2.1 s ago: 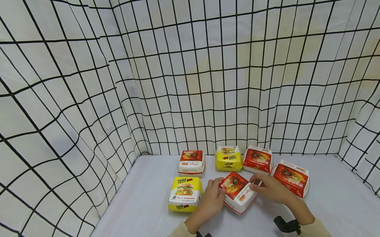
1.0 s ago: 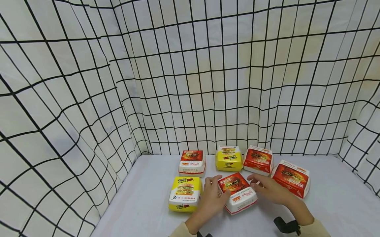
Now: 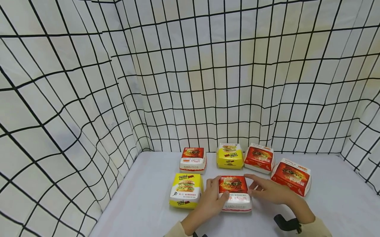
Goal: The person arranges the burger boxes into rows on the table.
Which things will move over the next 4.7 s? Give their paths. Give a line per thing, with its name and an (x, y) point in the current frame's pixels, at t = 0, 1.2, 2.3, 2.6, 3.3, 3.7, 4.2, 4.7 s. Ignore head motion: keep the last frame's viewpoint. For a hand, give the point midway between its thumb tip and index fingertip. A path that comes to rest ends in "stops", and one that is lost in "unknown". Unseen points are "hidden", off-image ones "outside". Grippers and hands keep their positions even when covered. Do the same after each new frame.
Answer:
left hand: (218, 182) (217, 182) (214, 178) (206, 169) (208, 142) (213, 142) (216, 151) (217, 155)
right hand: (237, 184) (236, 184) (241, 181) (241, 177) (233, 164) (230, 147) (226, 146) (227, 148)

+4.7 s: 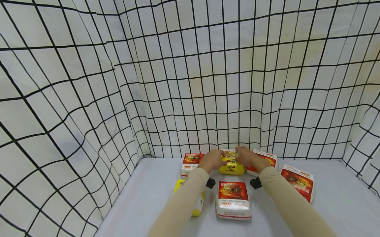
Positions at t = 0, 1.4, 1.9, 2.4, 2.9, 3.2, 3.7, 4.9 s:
right hand: (228, 153) (227, 161) (230, 163) (230, 164) (230, 164) (230, 165) (230, 164) (229, 162)

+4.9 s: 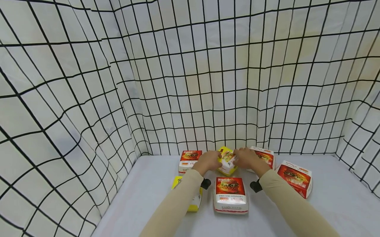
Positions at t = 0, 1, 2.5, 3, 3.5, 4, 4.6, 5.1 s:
left hand: (214, 161) (214, 160) (213, 160) (213, 160) (213, 160) (216, 155) (249, 163) (273, 180)
right hand: (226, 159) (228, 161) (226, 163) (226, 163) (226, 163) (232, 156) (277, 156) (292, 164)

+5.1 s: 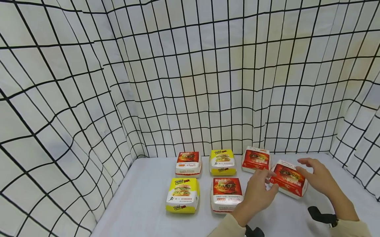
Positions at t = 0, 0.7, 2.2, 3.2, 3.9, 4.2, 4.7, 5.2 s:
red and white burger box: (289, 179) (289, 179) (286, 188) (285, 187) (285, 187) (285, 187) (285, 189) (285, 190)
left hand: (269, 179) (269, 187) (267, 186) (264, 184) stops
right hand: (288, 163) (290, 169) (285, 175) (286, 177) (286, 173) (284, 174) (284, 178) (286, 181)

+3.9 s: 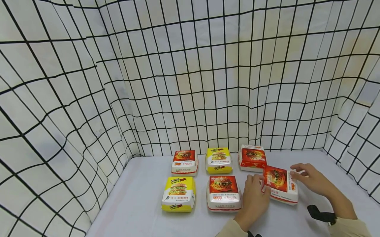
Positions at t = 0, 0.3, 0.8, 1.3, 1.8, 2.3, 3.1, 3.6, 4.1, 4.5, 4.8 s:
red and white burger box: (280, 184) (280, 185) (280, 186) (280, 188) (280, 190) (278, 191) (274, 191) stops
right hand: (281, 170) (279, 172) (280, 175) (282, 178) (281, 180) (276, 179) (273, 179) (272, 180) (273, 180) (273, 179) (276, 176)

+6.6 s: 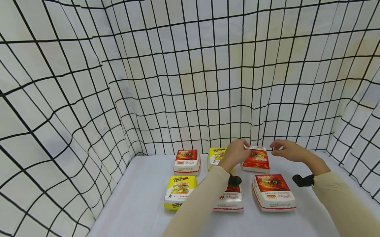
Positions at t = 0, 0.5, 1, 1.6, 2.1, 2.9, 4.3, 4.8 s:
left hand: (242, 149) (247, 156) (248, 163) (246, 160) (245, 158) (248, 160) (247, 158) (249, 162)
right hand: (261, 151) (255, 151) (253, 154) (255, 155) (256, 156) (258, 158) (264, 158) (261, 159)

